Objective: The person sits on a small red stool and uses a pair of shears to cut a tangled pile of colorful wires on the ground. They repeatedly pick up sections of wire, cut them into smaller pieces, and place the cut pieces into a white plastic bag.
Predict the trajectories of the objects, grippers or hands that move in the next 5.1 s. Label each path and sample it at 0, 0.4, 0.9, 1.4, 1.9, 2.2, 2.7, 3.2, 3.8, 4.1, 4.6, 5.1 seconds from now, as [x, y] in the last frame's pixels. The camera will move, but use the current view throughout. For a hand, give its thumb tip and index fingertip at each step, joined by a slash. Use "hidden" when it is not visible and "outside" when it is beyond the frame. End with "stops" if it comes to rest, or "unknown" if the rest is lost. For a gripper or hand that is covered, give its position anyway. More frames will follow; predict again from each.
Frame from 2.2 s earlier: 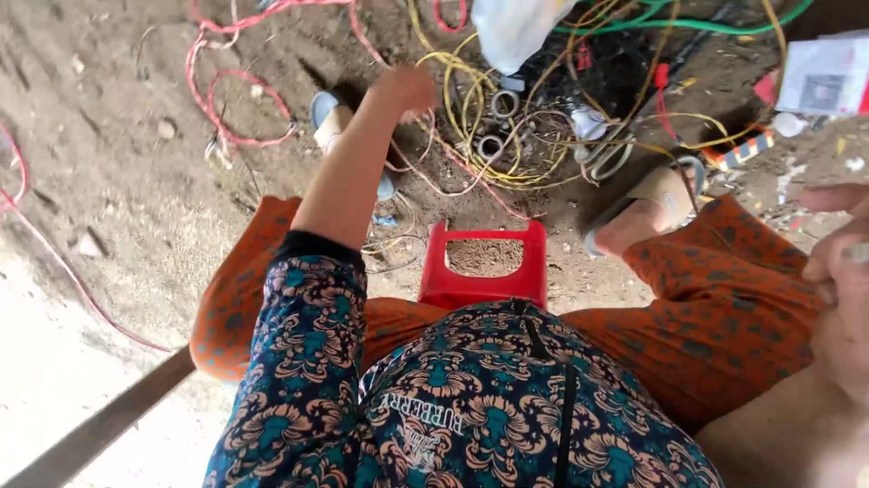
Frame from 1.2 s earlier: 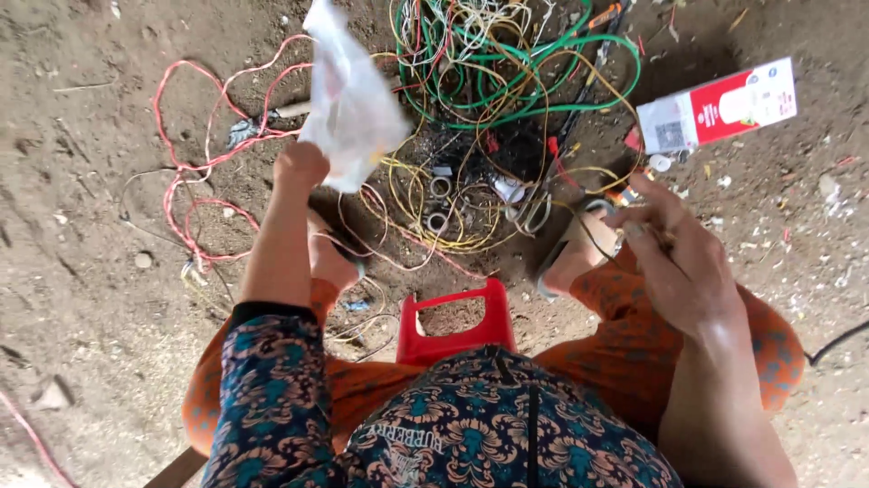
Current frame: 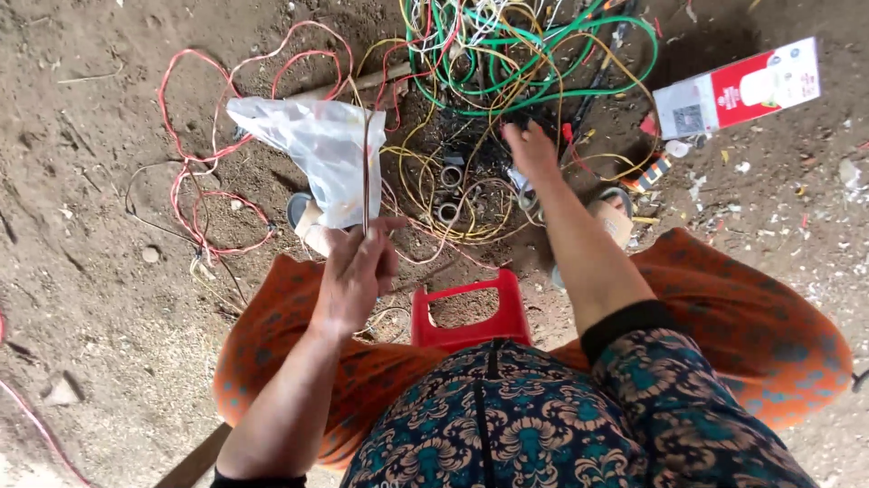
large metal shears: [532, 198] [532, 198] [532, 198] [542, 186] [536, 188] [559, 210] [504, 169] [452, 128] [460, 120] [434, 69] hidden hidden
thin brown wire: [367, 190] [357, 154] [396, 170] [426, 189] [413, 189] [436, 208] [467, 196] [439, 74] hidden hidden hidden hidden
left hand: [372, 230]/[404, 224] [366, 190]/[397, 187] [402, 205]/[432, 203] [439, 210]/[462, 246] [421, 215]/[443, 214] [441, 235]/[467, 238] [427, 210]/[453, 175] [445, 96]/[446, 73] [475, 176]/[494, 150] [424, 193]/[480, 206] unknown
right hand: [509, 127]/[523, 127] [489, 119]/[507, 113] [530, 181]/[552, 188] [542, 180]/[556, 174] [533, 179]/[577, 175] [562, 211]/[569, 214] [485, 228]/[499, 160] [460, 143]/[461, 75] [422, 185]/[460, 87] [350, 202]/outside unknown

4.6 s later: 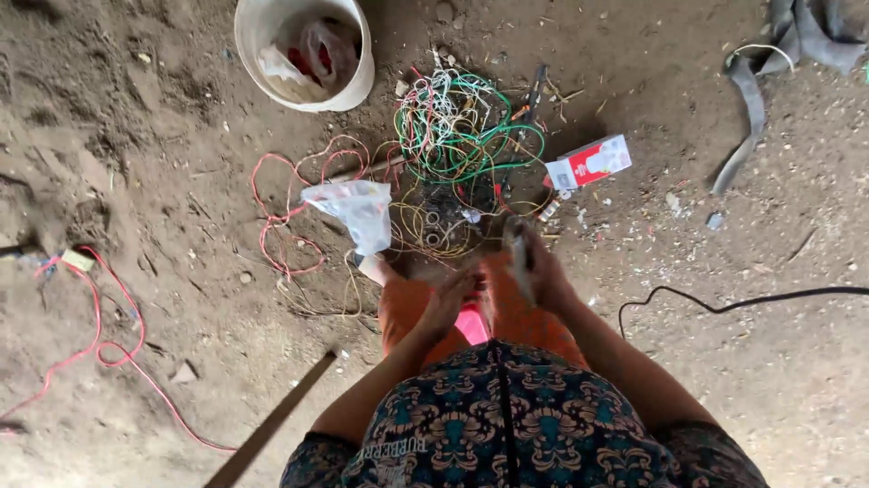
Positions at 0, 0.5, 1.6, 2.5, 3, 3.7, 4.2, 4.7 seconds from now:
large metal shears: [517, 247] [584, 205] [570, 281] [831, 365] [808, 422] outside outside outside
thin brown wire: hidden [578, 272] hidden [790, 339] [743, 396] outside outside outside
left hand: [470, 277]/[480, 267] [570, 291]/[567, 265] [390, 303]/[396, 298] [816, 386]/[793, 334] [809, 415]/[769, 376] [678, 443]/[670, 435] outside outside
right hand: [504, 268]/[521, 223] [585, 258]/[577, 255] [574, 304]/[564, 264] [829, 390]/[800, 339] [811, 448]/[786, 409] outside outside outside

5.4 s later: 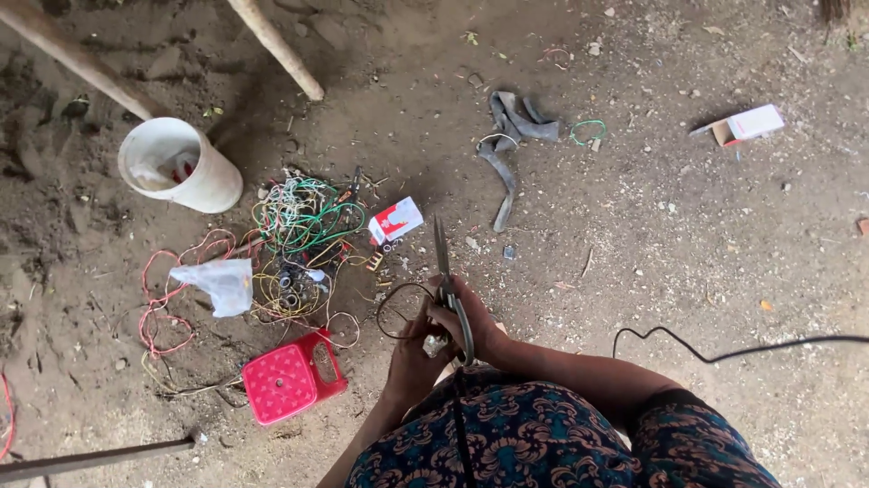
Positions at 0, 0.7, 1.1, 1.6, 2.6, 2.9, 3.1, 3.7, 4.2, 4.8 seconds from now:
large metal shears: [448, 290] [390, 355] [383, 382] [385, 391] [467, 369] [551, 325] [584, 302] [499, 213] [419, 157] [361, 179]
thin brown wire: [402, 306] [317, 368] [296, 401] [301, 411] [370, 373] [449, 326] [446, 319] [317, 307] [255, 284] [313, 225]
left hand: [456, 345]/[426, 295] [332, 384]/[345, 364] [308, 404]/[322, 384] [312, 416]/[323, 393] [388, 381]/[393, 377] [465, 334]/[474, 333] [461, 323]/[469, 319] [326, 305]/[327, 295] [264, 282]/[264, 273] [331, 219]/[334, 215]
right hand: [428, 308]/[431, 287] [372, 377]/[382, 346] [378, 429]/[379, 363] [379, 433]/[382, 378] [461, 408]/[463, 352] [551, 369]/[548, 314] [586, 339]/[578, 292] [495, 239]/[495, 207] [414, 181]/[416, 153] [353, 197]/[359, 187]

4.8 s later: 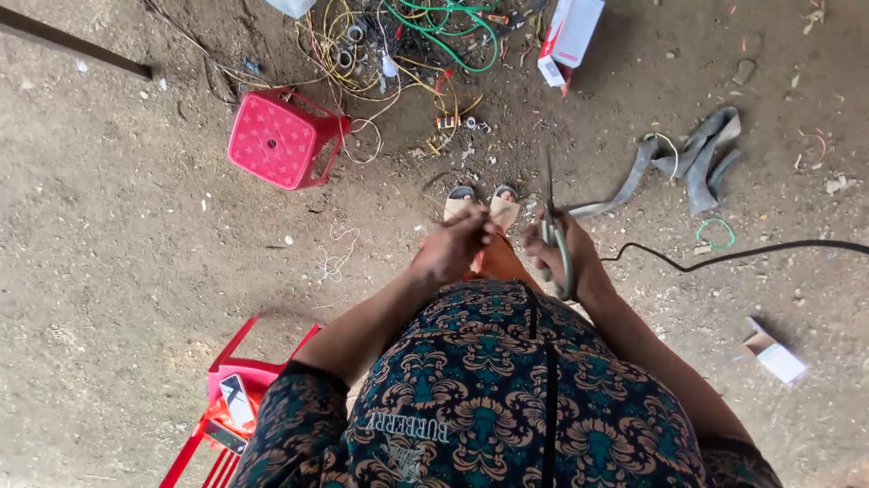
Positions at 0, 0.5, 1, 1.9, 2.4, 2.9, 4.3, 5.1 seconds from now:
large metal shears: [551, 228] [561, 218] [462, 182] outside outside outside [399, 36] [342, 27]
thin brown wire: [455, 192] [509, 213] [420, 184] outside outside outside [371, 25] [331, 7]
small red plastic stool: [281, 138] [281, 138] [281, 138] [281, 138] [281, 138] [281, 138] [281, 129] [306, 132]
left hand: [478, 213]/[484, 210] [540, 226]/[533, 191] [361, 252]/[336, 238] [207, 176]/[224, 151] [176, 33]/[182, 31] outside [276, 104]/[293, 106] [313, 11]/[320, 17]
right hand: [523, 245]/[537, 217] [544, 226]/[544, 205] [435, 195]/[450, 169] outside outside outside [384, 33]/[400, 29] [327, 27]/[350, 18]

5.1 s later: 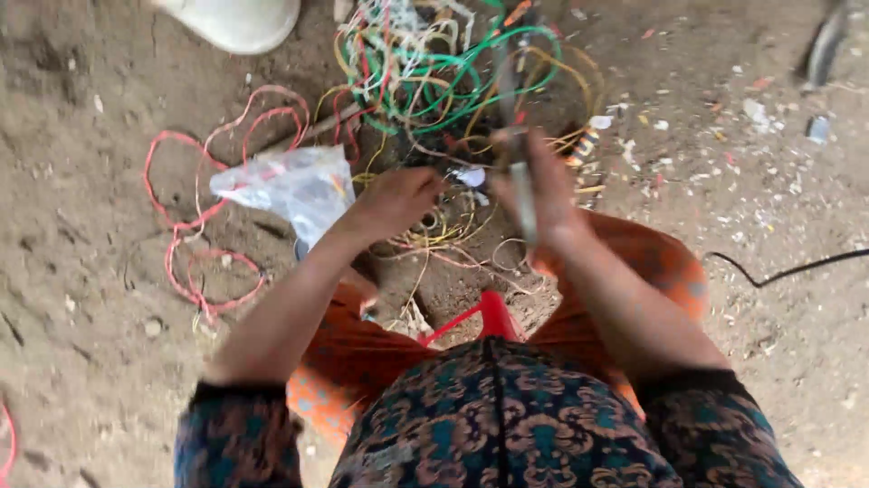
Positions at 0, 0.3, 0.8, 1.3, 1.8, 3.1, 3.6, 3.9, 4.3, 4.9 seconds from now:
large metal shears: [516, 149] [488, 227] [624, 192] [458, 302] [442, 298] [400, 287] [371, 273] [381, 266] [395, 262] [404, 266]
thin brown wire: [475, 146] [471, 217] [553, 218] [437, 306] [421, 335] [465, 357] [440, 337] [446, 338] [451, 339] [450, 345]
left hand: [439, 189]/[443, 188] [373, 288]/[373, 272] [407, 450]/[352, 411] [447, 352]/[434, 319] [470, 409]/[435, 306] [391, 322]/[408, 316] [363, 312]/[380, 294] [373, 309]/[389, 291] [383, 306]/[397, 288] [390, 308]/[403, 288]
right hand: [496, 174]/[513, 125] [510, 204]/[481, 198] [584, 218]/[600, 185] [442, 323]/[437, 292] [422, 311]/[426, 281] [566, 373]/[591, 330] [618, 334]/[583, 321] [574, 360]/[566, 342] [591, 342]/[580, 329] [584, 333]/[572, 318]

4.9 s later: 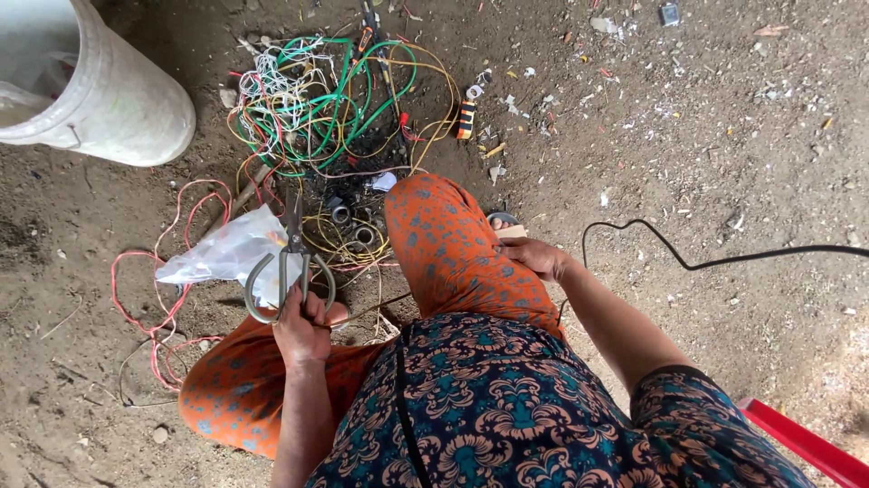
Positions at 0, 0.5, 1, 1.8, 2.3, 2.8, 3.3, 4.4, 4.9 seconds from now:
white plastic bag: [234, 253] [234, 253] [234, 253] [234, 253] [234, 253] [234, 253] [236, 251] [351, 235] [338, 283]
large metal shears: [295, 249] [303, 246] [293, 263] [354, 284] [281, 162] [215, 136] [272, 68] [277, 199] [302, 257]
thin brown wire: [369, 309] [378, 306] [371, 303] [335, 319] [216, 305] [209, 149] [258, 115] hidden hidden
left hand: [293, 289]/[305, 271] [302, 287]/[312, 268] [300, 292]/[314, 286] [362, 309]/[320, 281] [231, 294]/[232, 275] [191, 145]/[217, 144] [214, 244]/[189, 260] [315, 260]/[324, 228] [318, 299]/[335, 267]
right hand: [490, 254]/[484, 248] [538, 303]/[548, 301] [540, 271]/[536, 246] [354, 291]/[342, 294] [300, 219]/[282, 177] [229, 179]/[187, 138] [268, 104]/[244, 60] [295, 221]/[284, 174] [323, 274]/[301, 236]

